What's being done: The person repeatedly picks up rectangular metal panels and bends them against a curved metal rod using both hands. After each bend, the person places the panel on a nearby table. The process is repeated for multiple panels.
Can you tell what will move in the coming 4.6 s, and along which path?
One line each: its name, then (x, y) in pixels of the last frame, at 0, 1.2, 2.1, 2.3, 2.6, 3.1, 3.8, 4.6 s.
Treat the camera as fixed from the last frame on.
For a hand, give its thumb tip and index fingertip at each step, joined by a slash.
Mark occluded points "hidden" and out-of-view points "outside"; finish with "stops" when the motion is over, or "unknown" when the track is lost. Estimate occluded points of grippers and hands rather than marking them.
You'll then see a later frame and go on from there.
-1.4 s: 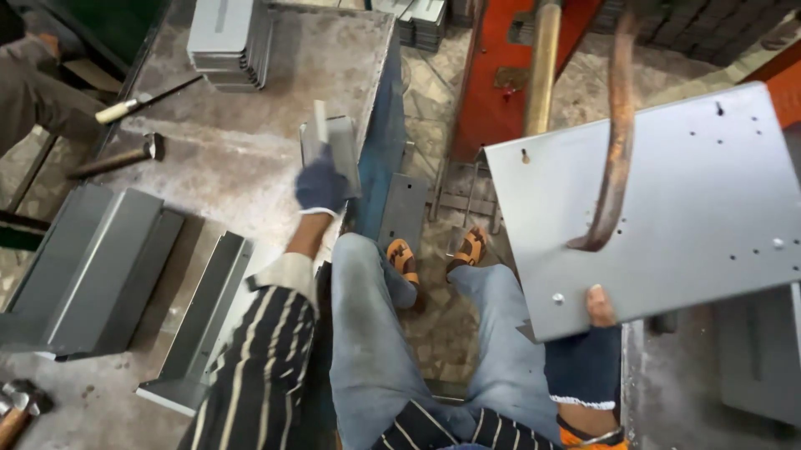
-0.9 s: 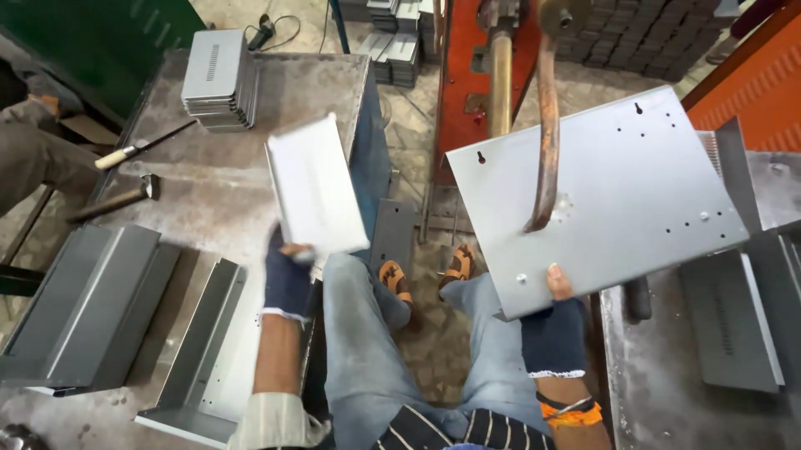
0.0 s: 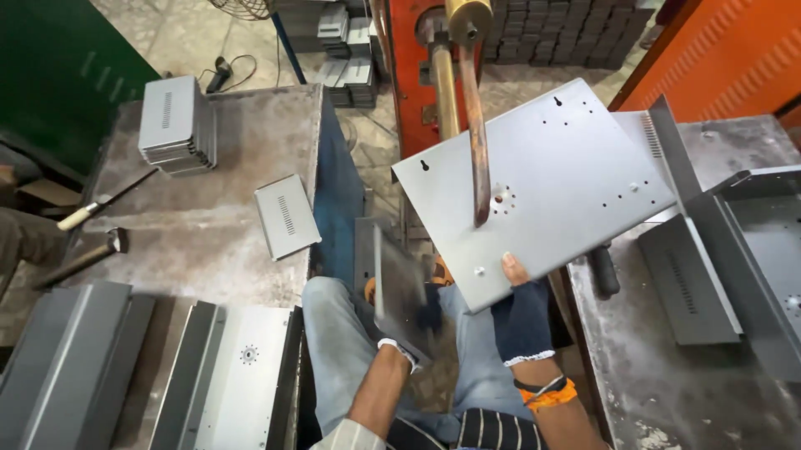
large grey bent metal panel with holes: (534, 190) (526, 185) (544, 143) (539, 140) (537, 140) (548, 145) (520, 167) (534, 146)
small grey vented metal plate: (400, 294) (422, 241) (435, 178) (431, 174) (430, 170) (438, 181) (498, 267) (520, 249)
left hand: (392, 277)/(405, 268) (399, 213)/(432, 202) (484, 261)/(427, 176) (481, 254)/(422, 174) (478, 251)/(423, 172) (479, 258)/(428, 178) (423, 229)/(429, 193) (441, 226)/(454, 203)
right hand: (509, 263)/(508, 250) (507, 258)/(506, 244) (520, 200)/(515, 185) (517, 194)/(511, 180) (513, 195)/(506, 182) (514, 203)/(514, 186) (583, 211)/(562, 187) (603, 191)/(578, 176)

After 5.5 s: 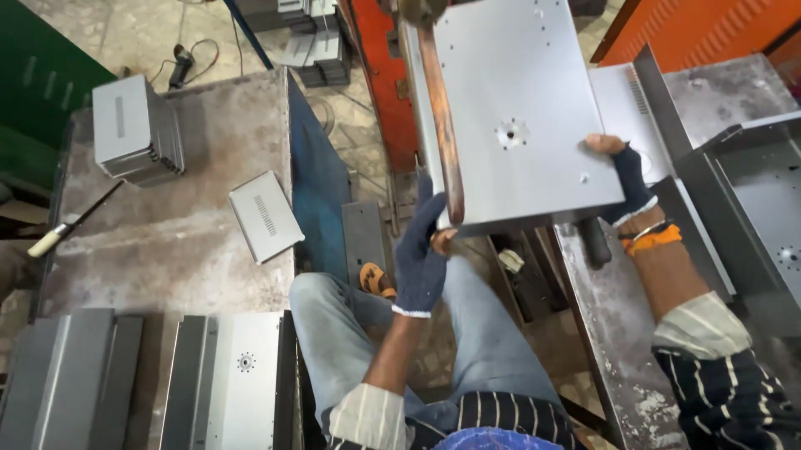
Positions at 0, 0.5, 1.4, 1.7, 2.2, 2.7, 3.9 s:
large grey bent metal panel with holes: (513, 115) (493, 118) (428, 118) (416, 116) (499, 148) (484, 219) (566, 166)
small grey vented metal plate: (532, 222) (498, 227) (422, 224) (408, 221) (470, 238) (429, 226) (439, 216)
left hand: (447, 230)/(440, 197) (419, 224)/(408, 195) (347, 214)/(356, 213) (334, 212)/(347, 214) (431, 217)/(392, 187) (435, 187)/(400, 163) (450, 224)/(430, 164)
right hand: (593, 138)/(563, 136) (571, 148)/(560, 145) (499, 156)/(478, 149) (489, 160)/(474, 156) (541, 194)/(515, 183) (496, 164)/(500, 146) (488, 155)/(513, 169)

